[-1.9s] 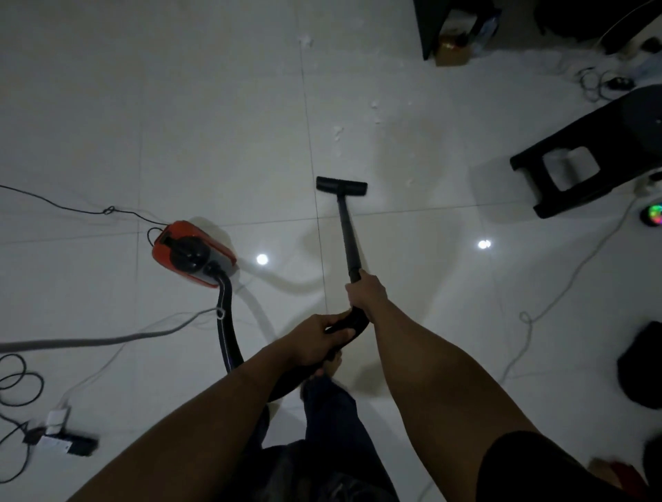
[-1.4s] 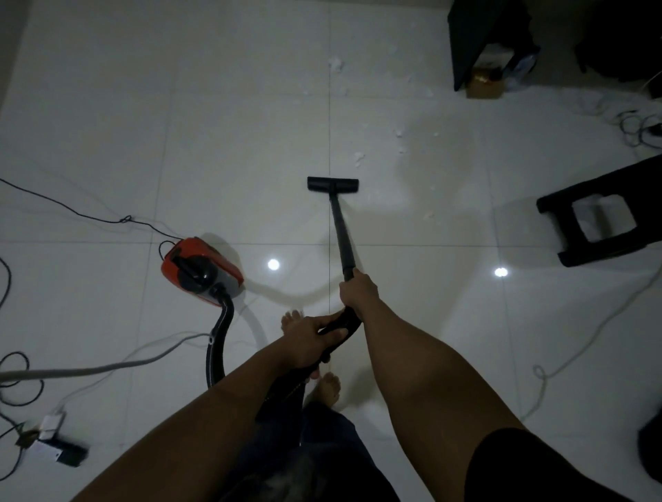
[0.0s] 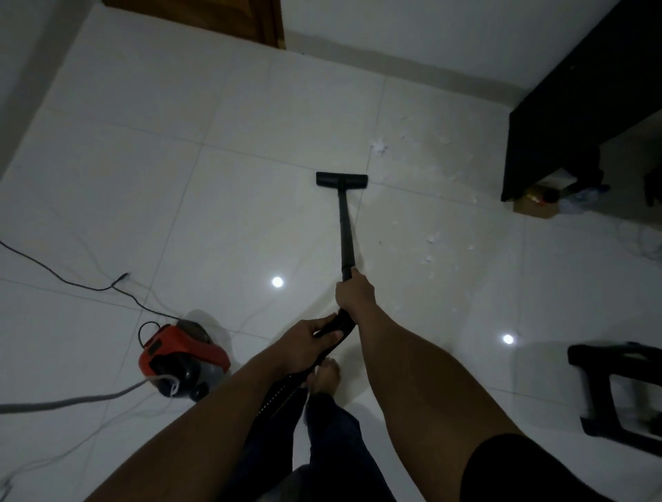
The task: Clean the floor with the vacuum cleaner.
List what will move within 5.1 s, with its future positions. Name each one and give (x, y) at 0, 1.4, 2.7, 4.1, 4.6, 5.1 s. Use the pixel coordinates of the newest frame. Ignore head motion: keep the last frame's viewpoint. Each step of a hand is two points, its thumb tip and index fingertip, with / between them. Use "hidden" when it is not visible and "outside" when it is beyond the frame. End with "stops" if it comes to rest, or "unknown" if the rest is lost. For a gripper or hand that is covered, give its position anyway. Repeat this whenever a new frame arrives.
red canister vacuum cleaner with black hose and wand: (346, 236) (347, 32) (348, 22) (345, 132) (381, 333) outside
left hand: (341, 330)/(337, 312) (336, 69)/(333, 70) (339, 57)/(335, 56) (306, 246)/(308, 215) (351, 477)/(360, 432) outside
right hand: (343, 284)/(352, 266) (339, 84)/(353, 81) (340, 75)/(354, 73) (319, 197)/(339, 186) (356, 373)/(375, 351) outside

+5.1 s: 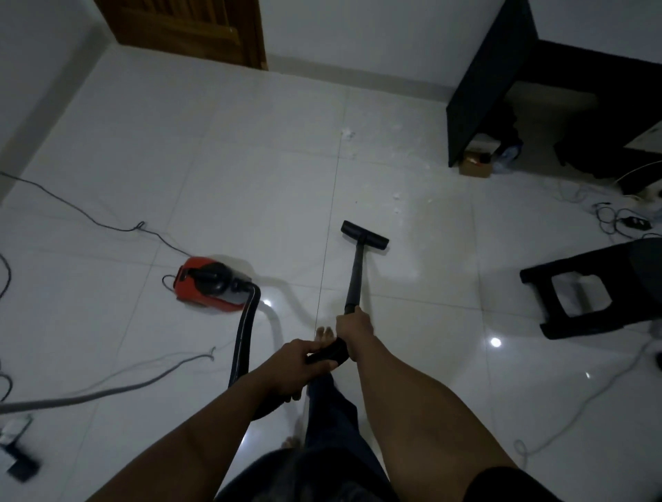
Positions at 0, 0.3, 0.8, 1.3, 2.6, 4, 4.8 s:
red canister vacuum cleaner with black hose and wand: (356, 279) (358, 349) (373, 358) (397, 296) (359, 137) (356, 55) (367, 34)
left hand: (335, 361)/(339, 339) (334, 453)/(339, 426) (367, 469)/(368, 437) (411, 380)/(405, 357) (361, 173)/(359, 173) (349, 75)/(347, 75) (366, 51)/(362, 53)
right hand: (340, 323)/(354, 308) (342, 388)/(356, 370) (362, 400)/(368, 383) (388, 339)/(391, 328) (355, 174)/(362, 171) (350, 89)/(359, 89) (363, 66)/(371, 65)

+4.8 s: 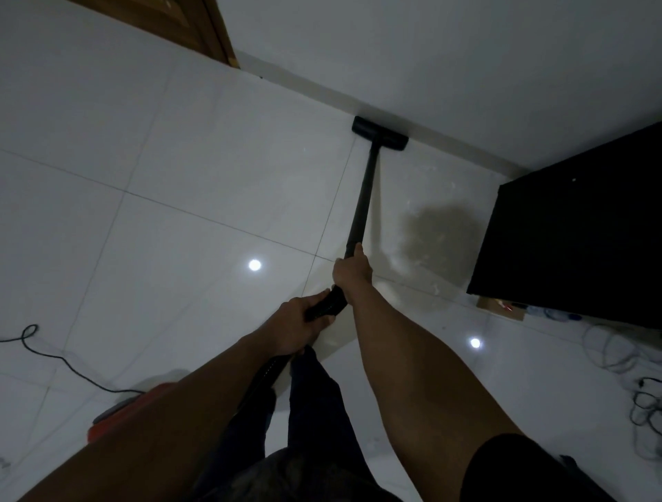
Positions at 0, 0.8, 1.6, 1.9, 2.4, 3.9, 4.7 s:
red canister vacuum cleaner with black hose and wand: (362, 207) (368, 209) (293, 446) outside outside outside outside
left hand: (329, 313)/(330, 283) (331, 320)/(330, 285) outside outside outside outside outside
right hand: (342, 262)/(362, 242) (344, 256)/(363, 248) (268, 463)/(303, 434) outside outside outside outside

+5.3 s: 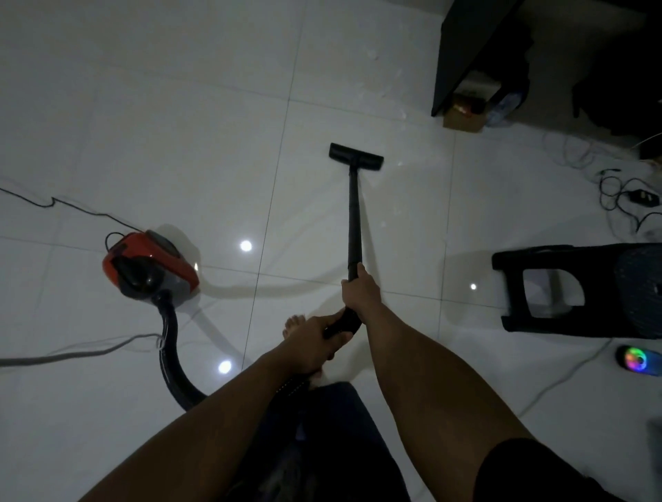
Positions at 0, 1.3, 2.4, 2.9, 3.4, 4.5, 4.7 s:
red canister vacuum cleaner with black hose and wand: (355, 226) outside outside outside outside (365, 235) (349, 326)
left hand: (350, 329)/(348, 313) (350, 45)/(351, 53) outside outside (327, 5)/(328, 17) (322, 368)/(329, 333) (288, 476)/(301, 432)
right hand: (346, 279)/(361, 261) (350, 57)/(363, 51) outside outside (334, 23)/(347, 22) (335, 289)/(359, 273) (316, 364)/(343, 345)

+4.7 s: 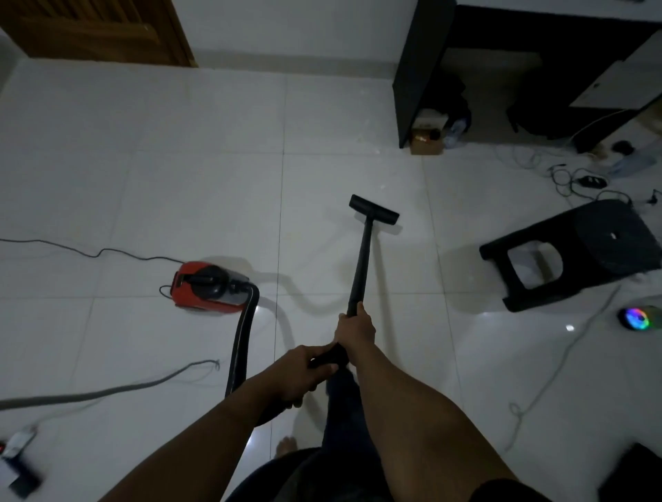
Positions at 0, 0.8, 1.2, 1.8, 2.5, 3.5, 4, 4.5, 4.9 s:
red canister vacuum cleaner with black hose and wand: (362, 267) (362, 413) (389, 388) (436, 298) (461, 286) (464, 205) (447, 187) (449, 174) (436, 194)
left hand: (337, 362)/(341, 340) outside/(335, 497) outside/(374, 465) (441, 382)/(428, 357) (472, 369)/(461, 350) (471, 255)/(462, 248) (479, 242)/(469, 236) (482, 234)/(475, 226) (467, 250)/(455, 242)
right hand: (343, 314)/(361, 300) (344, 446)/(363, 427) (373, 422)/(388, 403) (422, 337)/(430, 323) (448, 331)/(454, 315) (454, 244)/(462, 235) (447, 229)/(449, 220) (451, 217)/(452, 210) (436, 234)/(438, 226)

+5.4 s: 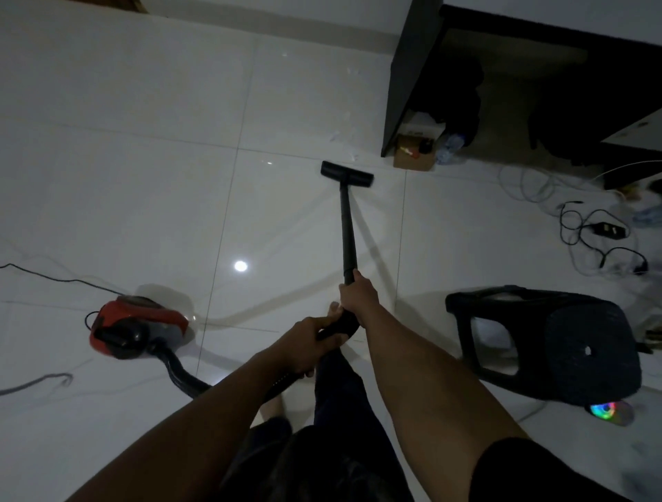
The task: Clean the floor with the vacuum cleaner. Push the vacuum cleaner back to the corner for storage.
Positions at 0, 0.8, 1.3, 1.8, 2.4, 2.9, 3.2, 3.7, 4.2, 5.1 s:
red canister vacuum cleaner with black hose and wand: (348, 234) (346, 109) (351, 43) (365, 10) outside outside outside (41, 52) outside outside
left hand: (346, 332)/(345, 313) (333, 173)/(329, 163) (337, 98)/(337, 97) (359, 58)/(355, 55) (366, 40)/(357, 39) (327, 28)/(314, 22) (270, 40)/(252, 33) (71, 119)/(44, 106) outside outside
right hand: (344, 283)/(357, 266) (337, 158)/(351, 150) (343, 94)/(355, 90) (359, 63)/(370, 60) (363, 48)/(373, 42) (329, 27)/(339, 21) (269, 28)/(279, 18) (84, 101)/(96, 96) outside outside

